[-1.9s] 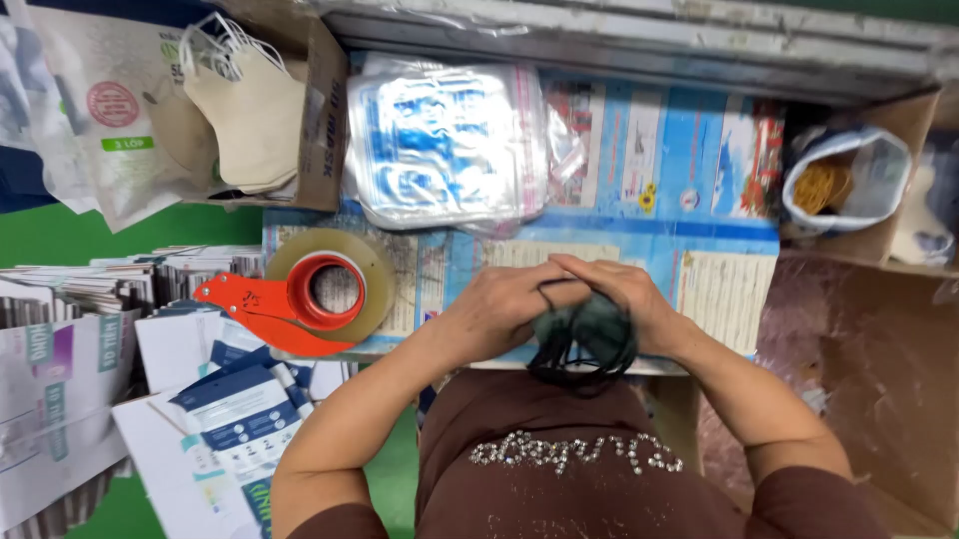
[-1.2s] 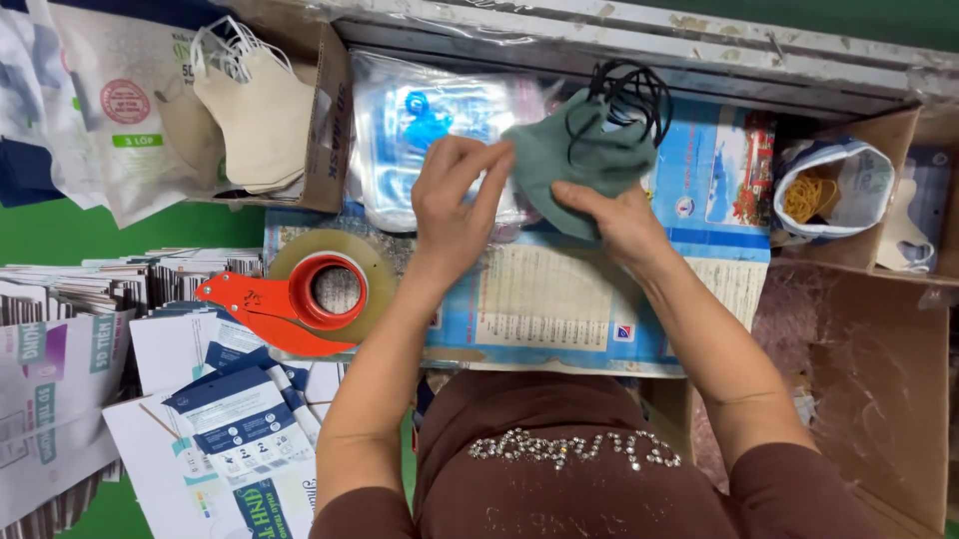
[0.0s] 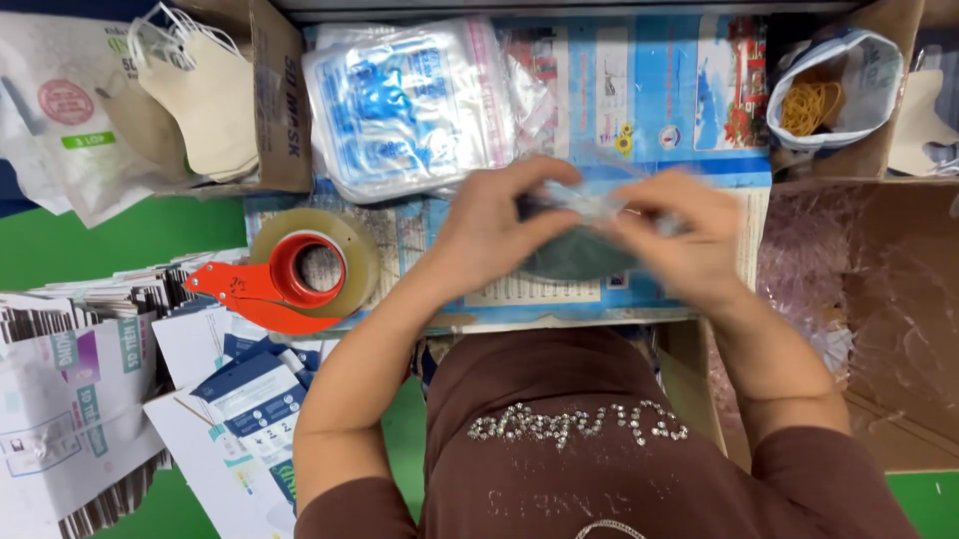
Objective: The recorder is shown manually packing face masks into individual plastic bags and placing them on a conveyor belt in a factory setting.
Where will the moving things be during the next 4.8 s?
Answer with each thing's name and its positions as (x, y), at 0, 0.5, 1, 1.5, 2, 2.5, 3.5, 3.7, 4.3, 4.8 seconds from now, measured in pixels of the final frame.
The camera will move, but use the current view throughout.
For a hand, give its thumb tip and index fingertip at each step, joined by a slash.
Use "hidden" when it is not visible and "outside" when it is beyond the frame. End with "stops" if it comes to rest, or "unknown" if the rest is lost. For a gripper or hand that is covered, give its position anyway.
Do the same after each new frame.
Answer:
stack of green face masks: (577, 249) (592, 302) (601, 267) (659, 298) (644, 340) (606, 221) outside outside outside hidden
clear plastic bag: (581, 232) (590, 282) (599, 250) (644, 280) (629, 340) (599, 221) outside outside outside hidden
left hand: (572, 224)/(572, 180) (581, 240)/(586, 162) (568, 237)/(579, 198) (608, 251)/(624, 221) (529, 294)/(546, 304) (515, 216)/(521, 202) (627, 218)/(637, 207) (632, 221)/(642, 210) (631, 223)/(637, 211) (629, 224)/(635, 216)
right hand: (613, 223)/(619, 202) (598, 185)/(603, 157) outside (728, 281)/(727, 268) (680, 285)/(668, 284) (742, 198)/(748, 167) (649, 184)/(652, 170) (654, 186)/(658, 172) (650, 177)/(674, 146) outside

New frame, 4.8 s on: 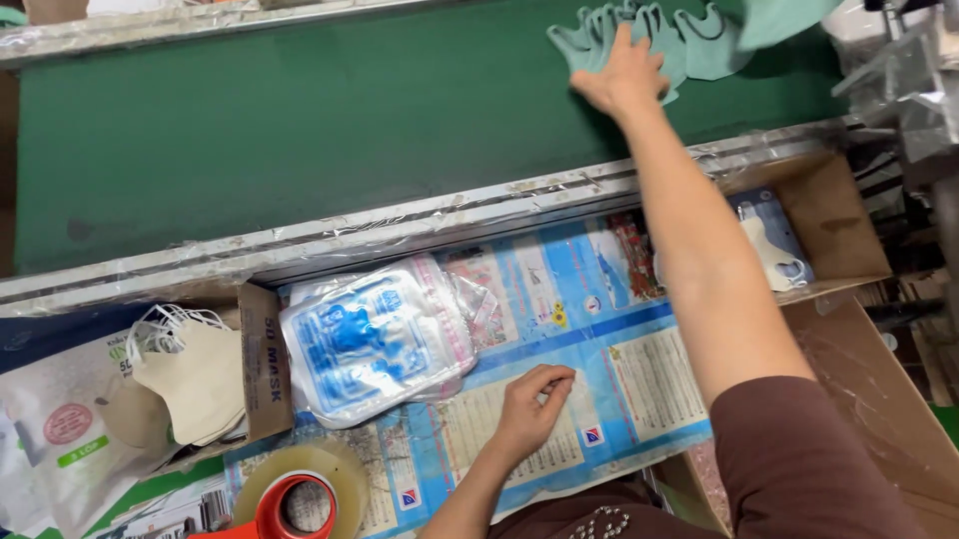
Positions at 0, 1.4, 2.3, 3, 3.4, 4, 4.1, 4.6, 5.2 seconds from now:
stack of green face masks: (622, 48) (574, 410) (529, 397) (570, 461) (522, 476) (444, 319) (448, 318) (492, 359) (520, 447)
clear plastic bag: hidden hidden hidden hidden (369, 354) (369, 354) (365, 355) (413, 366) (534, 434)
left hand: (566, 381)/(568, 373) (438, 404)/(522, 402) (513, 434)/(515, 414) (539, 468)/(564, 420) (512, 461)/(527, 435) (400, 341)/(389, 333) (392, 340)/(386, 334) (468, 428)/(461, 403) (546, 478)/(526, 430)
right hand: (579, 84)/(623, 26) (607, 459)/(575, 385) (540, 426)/(556, 355) (555, 444)/(542, 392) (537, 453)/(513, 423) (453, 348)/(455, 334) (455, 347)/(457, 333) (491, 391)/(482, 368) (529, 465)/(514, 429)

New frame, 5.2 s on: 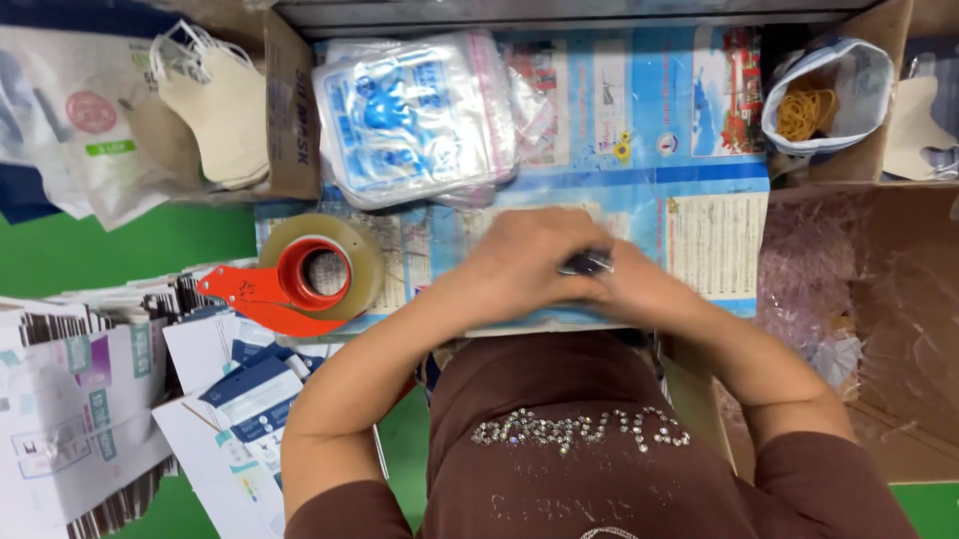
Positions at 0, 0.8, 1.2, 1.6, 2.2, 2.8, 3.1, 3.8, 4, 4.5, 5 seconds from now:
stack of green face masks: (584, 264) (641, 288) (655, 308) (668, 280) (690, 322) (698, 291) (685, 223) outside outside outside hidden
clear plastic bag: (587, 264) (612, 270) (621, 291) (632, 265) (647, 329) (665, 296) (655, 213) outside outside outside hidden
left hand: (601, 302)/(593, 251) (587, 257)/(593, 210) (600, 266)/(602, 187) (589, 247)/(602, 211) (583, 275)/(604, 251) (557, 289)/(563, 281) (541, 197)/(550, 179) (637, 225)/(647, 214) (635, 231)/(648, 219) (640, 232)/(651, 223) (643, 233)/(652, 224)
right hand: (572, 292)/(567, 254) (634, 232)/(644, 213) (615, 202)/(619, 186) (821, 275)/(823, 281) (676, 277)/(667, 263) (673, 257)/(677, 231) (718, 192)/(712, 164) (663, 206)/(665, 191) (659, 210)/(663, 198) (665, 211)/(671, 196) outside

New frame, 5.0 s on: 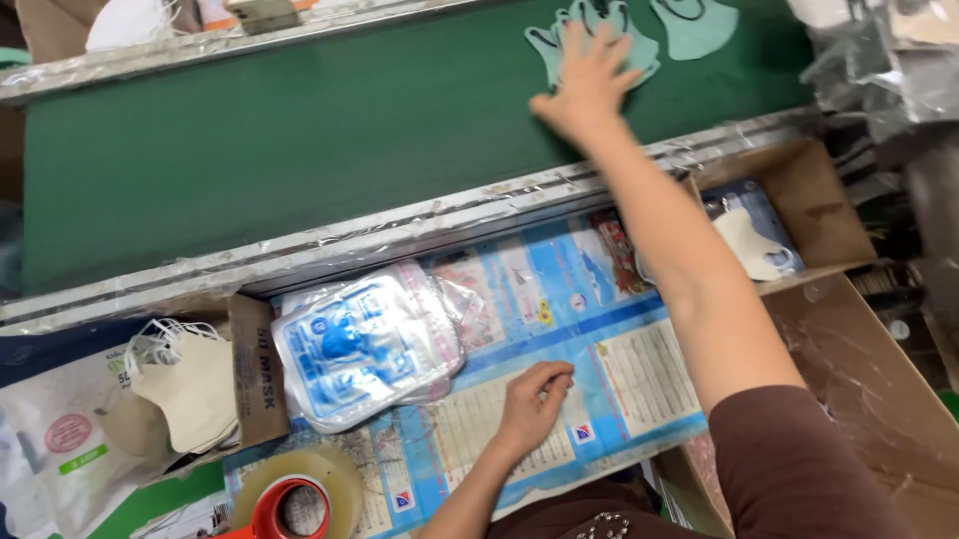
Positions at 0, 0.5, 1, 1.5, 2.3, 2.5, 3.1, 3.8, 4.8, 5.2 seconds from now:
stack of green face masks: (596, 48) (511, 171) (530, 376) (553, 372) (557, 431) (572, 446) (511, 330) (474, 335) (492, 408) (492, 399)
clear plastic bag: hidden hidden hidden hidden hidden (353, 352) (353, 352) (369, 361) (498, 407) (504, 394)
left hand: (565, 379)/(569, 369) (512, 369)/(472, 321) (521, 406)/(501, 344) (442, 374)/(535, 385) (542, 439)/(543, 402) (541, 449)/(545, 428) (443, 381)/(418, 340) (431, 384)/(428, 368) (504, 433)/(476, 372) (496, 400)/(489, 392)
right hand: (539, 104)/(581, 20) (561, 187)/(552, 154) (541, 406)/(535, 336) (578, 400)/(581, 371) (551, 414)/(538, 373) (549, 428)/(531, 388) (500, 372)/(492, 342) (466, 372)/(460, 350) (500, 441)/(489, 403) (517, 401)/(512, 386)

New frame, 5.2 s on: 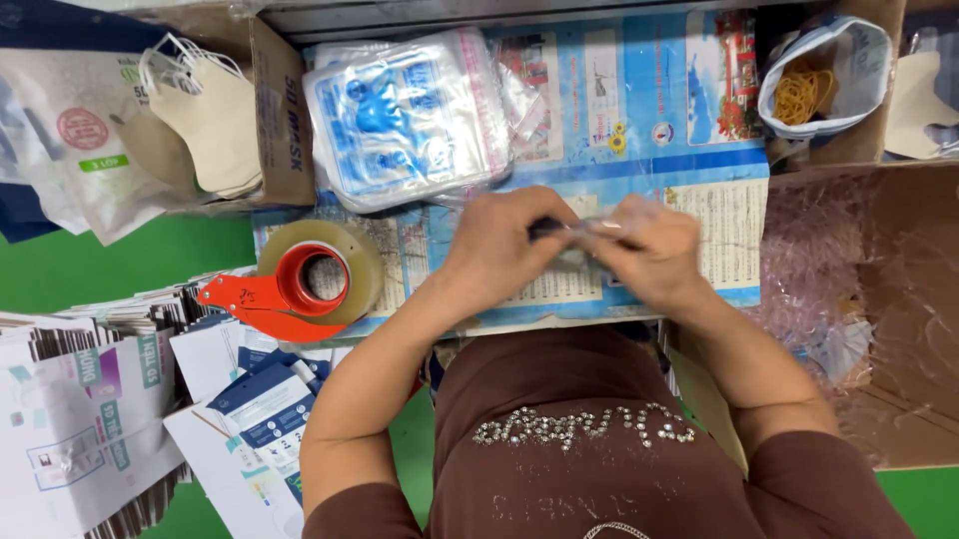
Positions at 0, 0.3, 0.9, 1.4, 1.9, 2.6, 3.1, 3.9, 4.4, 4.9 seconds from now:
stack of green face masks: (566, 232) (567, 242) (625, 273) (592, 287) (598, 276) (628, 314) (606, 346) outside hidden hidden
clear plastic bag: (578, 231) (568, 227) (613, 254) (593, 261) (596, 255) (615, 292) (601, 346) outside hidden hidden
left hand: (571, 235)/(565, 223) (541, 231)/(524, 220) (568, 245)/(554, 236) (573, 247)/(565, 180) (567, 241)/(560, 176) (588, 262)/(609, 237) (528, 289)/(542, 298) (278, 49)/(218, 4) (614, 236)/(625, 224) (614, 236)/(625, 225)
right hand: (589, 242)/(590, 224) (646, 216)/(660, 195) (711, 155)/(684, 184) (589, 203)/(592, 173) (802, 130)/(791, 119) (682, 295)/(676, 240) (677, 289)/(672, 284) (666, 239)/(659, 223) (636, 221)/(643, 203) (661, 196)/(683, 161)

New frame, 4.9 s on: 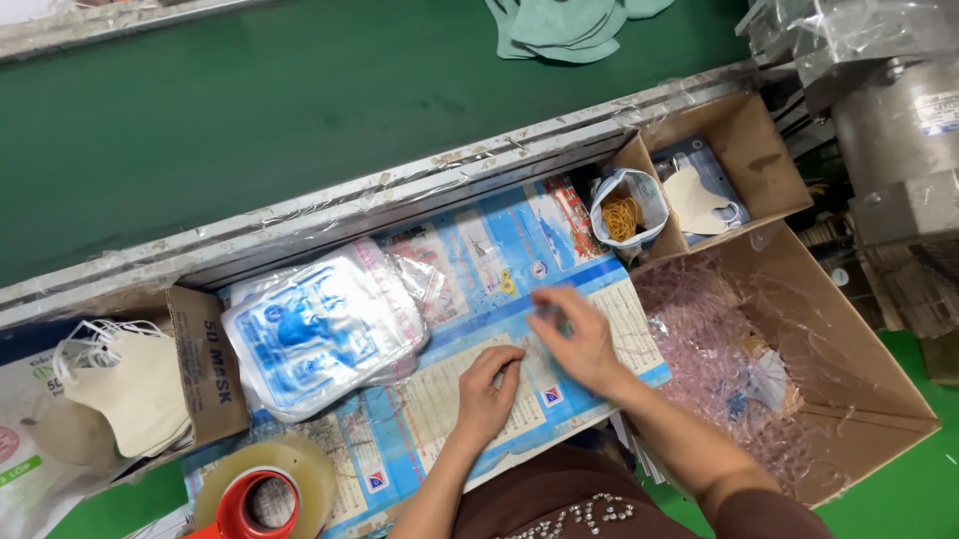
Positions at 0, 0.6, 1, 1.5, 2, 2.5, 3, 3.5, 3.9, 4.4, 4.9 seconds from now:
stack of green face masks: (560, 27) outside (477, 207) (469, 356) (484, 355) (500, 405) (511, 411) (457, 286) (395, 282) (382, 271) (381, 295)
clear plastic bag: hidden hidden hidden hidden hidden hidden (307, 337) (307, 337) (307, 337) (304, 338) (286, 340)
left hand: (516, 363)/(519, 351) (511, 356)/(514, 348) (441, 346)/(397, 293) (486, 391)/(445, 326) (457, 398)/(472, 371) (486, 415)/(479, 377) (486, 422)/(501, 387) (364, 355)/(348, 337) (342, 311)/(337, 310) (348, 325)/(334, 318) (311, 332)/(311, 327)
right hand: (533, 321)/(535, 291) (504, 36)/outside (516, 228)/(506, 204) (489, 389)/(481, 327) (510, 389)/(501, 342) (502, 400)/(487, 357) (500, 401)/(484, 364) (452, 316)/(443, 297) (396, 314)/(394, 287) (386, 305)/(384, 278) (390, 326)/(382, 299)

